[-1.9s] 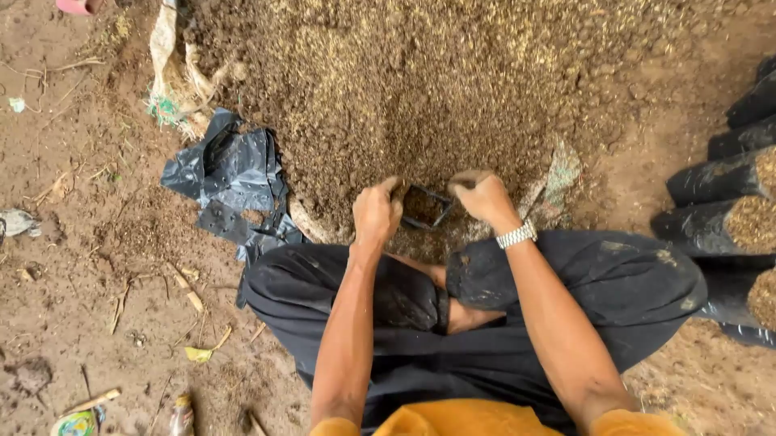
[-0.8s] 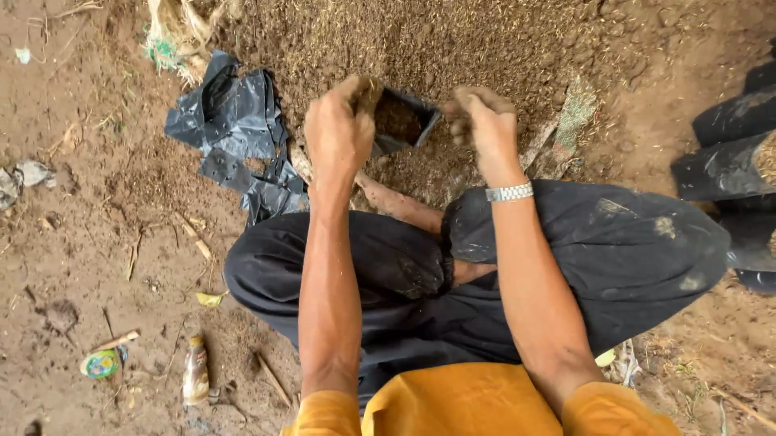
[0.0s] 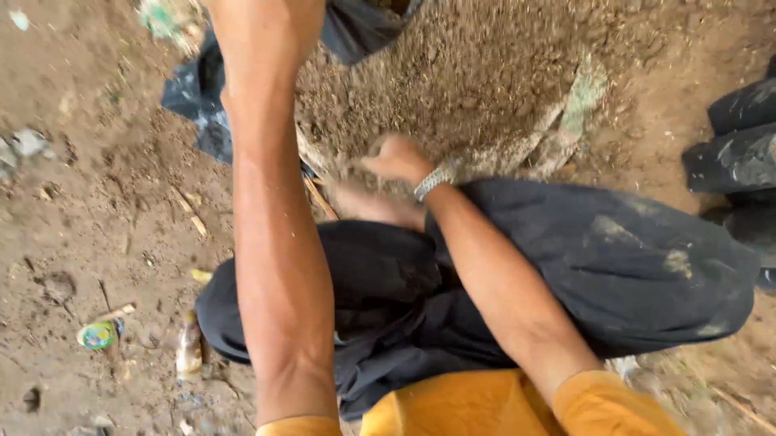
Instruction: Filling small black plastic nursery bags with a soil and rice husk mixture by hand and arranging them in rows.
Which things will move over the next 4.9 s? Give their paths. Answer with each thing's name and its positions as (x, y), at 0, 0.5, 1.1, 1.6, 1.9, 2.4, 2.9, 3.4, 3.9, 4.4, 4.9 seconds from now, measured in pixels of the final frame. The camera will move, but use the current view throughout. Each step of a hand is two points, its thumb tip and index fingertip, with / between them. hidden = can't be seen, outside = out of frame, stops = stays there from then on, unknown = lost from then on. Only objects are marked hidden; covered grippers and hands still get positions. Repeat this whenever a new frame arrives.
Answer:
black plastic nursery bag: (364, 22) (413, 121) (422, 142) (425, 153) (408, 158) (408, 136) (403, 135) (403, 135) (410, 137) (406, 146) (402, 146)
left hand: (320, 3)/(330, 0) (379, 112)/(392, 101) (400, 137)/(412, 124) (405, 135)/(414, 118) (395, 124)/(411, 104) (393, 123)/(407, 105) (326, 30)/(330, 44) outside (392, 119)/(401, 96) (394, 132)/(413, 107) (394, 145)/(377, 118)
right hand: (361, 161)/(372, 164) (504, 75)/(471, 114) (534, 1)/(508, 31) (504, 49)/(480, 67) (473, 95)/(451, 105) (420, 137)/(423, 136) outside outside/(445, 3) (486, 45)/(462, 60) (430, 130)/(441, 126) (411, 121)/(438, 124)

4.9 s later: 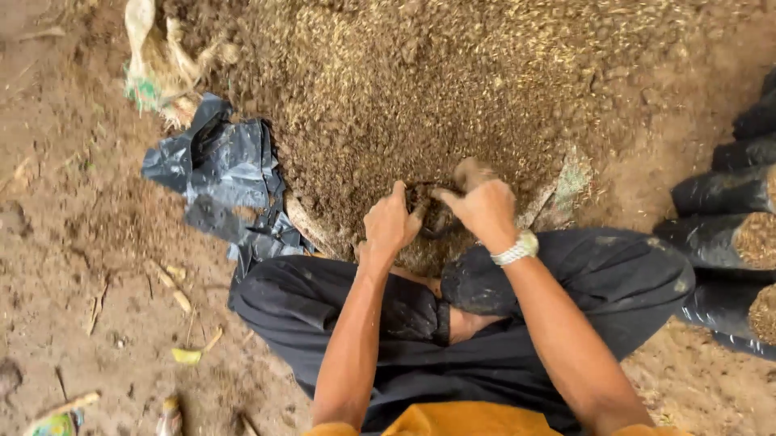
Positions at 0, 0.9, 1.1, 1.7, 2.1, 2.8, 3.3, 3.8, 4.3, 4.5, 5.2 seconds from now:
black plastic nursery bag: (432, 211) (434, 211) (440, 205) (431, 209) (436, 199) (442, 212) (438, 210) (448, 212) (422, 226) (438, 223) (440, 215)
left hand: (418, 208)/(399, 185) (418, 213)/(423, 194) (436, 224)/(433, 200) (415, 214)/(396, 199) (417, 211)/(407, 176) (422, 228)/(399, 189) (421, 217)/(402, 179) (421, 200)/(426, 189) (393, 228)/(417, 201) (409, 226)/(430, 202) (420, 197)/(427, 188)
right hand: (434, 189)/(456, 191) (452, 224)/(442, 209) (462, 167)/(458, 157) (467, 180)/(458, 179) (458, 191)/(461, 190) (445, 202)/(475, 226) (451, 200)/(462, 199) (499, 171)/(477, 198) (504, 144)/(450, 178) (484, 126)/(459, 140) (499, 153)/(474, 165)

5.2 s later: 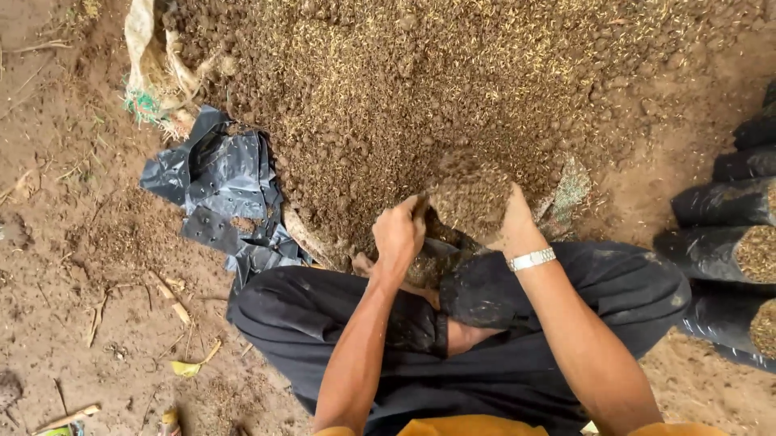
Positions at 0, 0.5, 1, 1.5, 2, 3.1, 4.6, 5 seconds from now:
black plastic nursery bag: (439, 233) (432, 236) (441, 230) (438, 244) (440, 245) (433, 235) (433, 221) (423, 230)
left hand: (419, 216)/(427, 207) (408, 223)/(415, 204) (422, 231)/(418, 198) (442, 278)/(426, 259) (432, 246)/(428, 239) (391, 170)/(369, 147) (421, 213)/(410, 178) (400, 210)/(406, 198)
right hand: (494, 173)/(471, 184) (438, 227)/(451, 250) (446, 224)/(462, 223) (463, 132)/(481, 107) (445, 179)/(452, 162) (501, 148)/(480, 152) (493, 132)/(467, 137) (464, 161)/(446, 168)

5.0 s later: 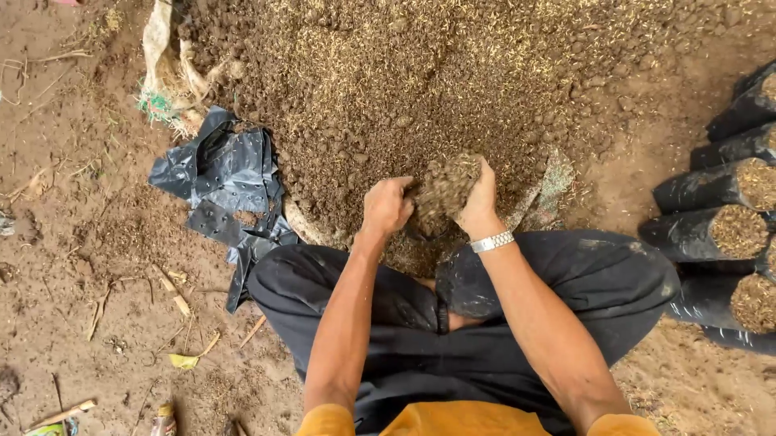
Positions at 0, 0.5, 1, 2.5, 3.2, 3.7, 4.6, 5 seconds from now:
black plastic nursery bag: (429, 218) (447, 214) (430, 213) (435, 210) (428, 228) (457, 206) stops
left hand: (408, 200)/(414, 189) (442, 191)/(448, 182) (408, 219)/(400, 216) (457, 229)/(403, 173) (455, 250)/(416, 190) (462, 202)/(454, 198) (477, 205)/(473, 184) (424, 194)/(399, 206)
right hand: (472, 153)/(454, 161) (458, 217)/(455, 211) (449, 204)/(474, 226) (482, 145)/(466, 150) (425, 218)/(439, 212) (503, 177)/(499, 166) (479, 182)/(504, 205) (467, 187)/(495, 211)

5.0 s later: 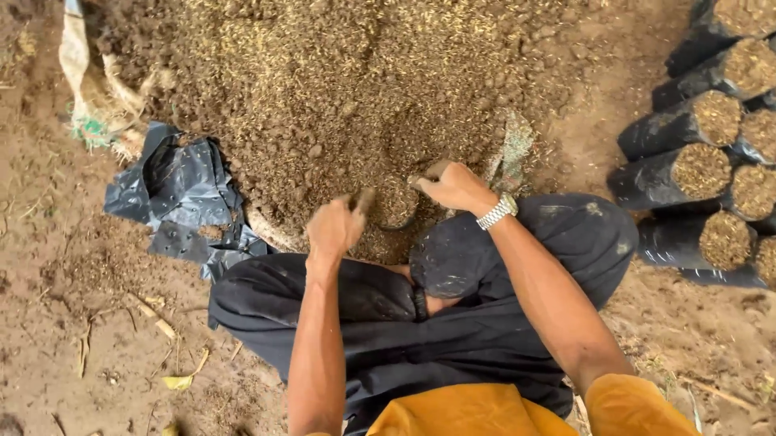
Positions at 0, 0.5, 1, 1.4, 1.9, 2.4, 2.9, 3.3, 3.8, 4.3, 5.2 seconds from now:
black plastic nursery bag: (390, 203) (387, 215) (382, 206) (382, 216) (382, 216) (382, 216) (385, 226) (398, 216) stops
left hand: (373, 193)/(355, 208) (371, 213)/(375, 233) (373, 183)/(373, 191) (348, 150)/(343, 141) (392, 141)/(387, 120) (418, 245)/(351, 187) (423, 233)/(356, 183) (421, 201)/(415, 189) (457, 228)/(448, 209) (427, 194)/(403, 169) (407, 191)/(388, 164)
right hand: (413, 178)/(444, 197) (406, 203)/(419, 200) (405, 195)/(418, 186) (428, 86)/(431, 93) (395, 106)/(401, 118) (413, 134)/(406, 142) (388, 207)/(380, 205) (441, 152)/(434, 144) (439, 153)/(442, 149) (423, 158)/(436, 165) (429, 173)/(447, 185)

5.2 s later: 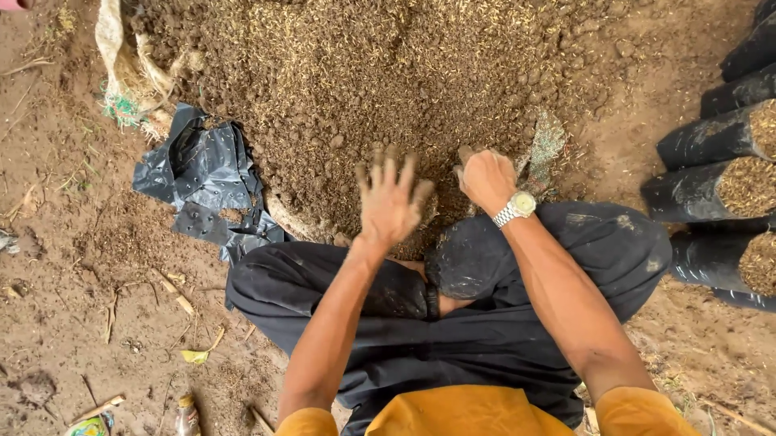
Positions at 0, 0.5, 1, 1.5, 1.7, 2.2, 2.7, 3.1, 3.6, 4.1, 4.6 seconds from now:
black plastic nursery bag: (413, 208) (413, 208) (412, 206) (408, 219) (412, 218) (420, 202) (653, 164) outside outside outside outside
left hand: (431, 181)/(414, 152) (457, 181)/(444, 149) (388, 210)/(390, 208) (397, 208)/(376, 234) (392, 214)/(384, 221) (439, 223)/(397, 181) (573, 190)/(535, 103) outside (691, 316)/(773, 301) (714, 328)/outside (495, 119)/(486, 99)
right hand: (455, 165)/(472, 180) (456, 163)/(476, 180) (432, 193)/(446, 189) (434, 199)/(449, 215) (449, 202)/(443, 208) (428, 228)/(450, 216) (511, 194)/(592, 119) (684, 287)/(745, 302) (775, 347)/outside outside (611, 130)/(631, 113)

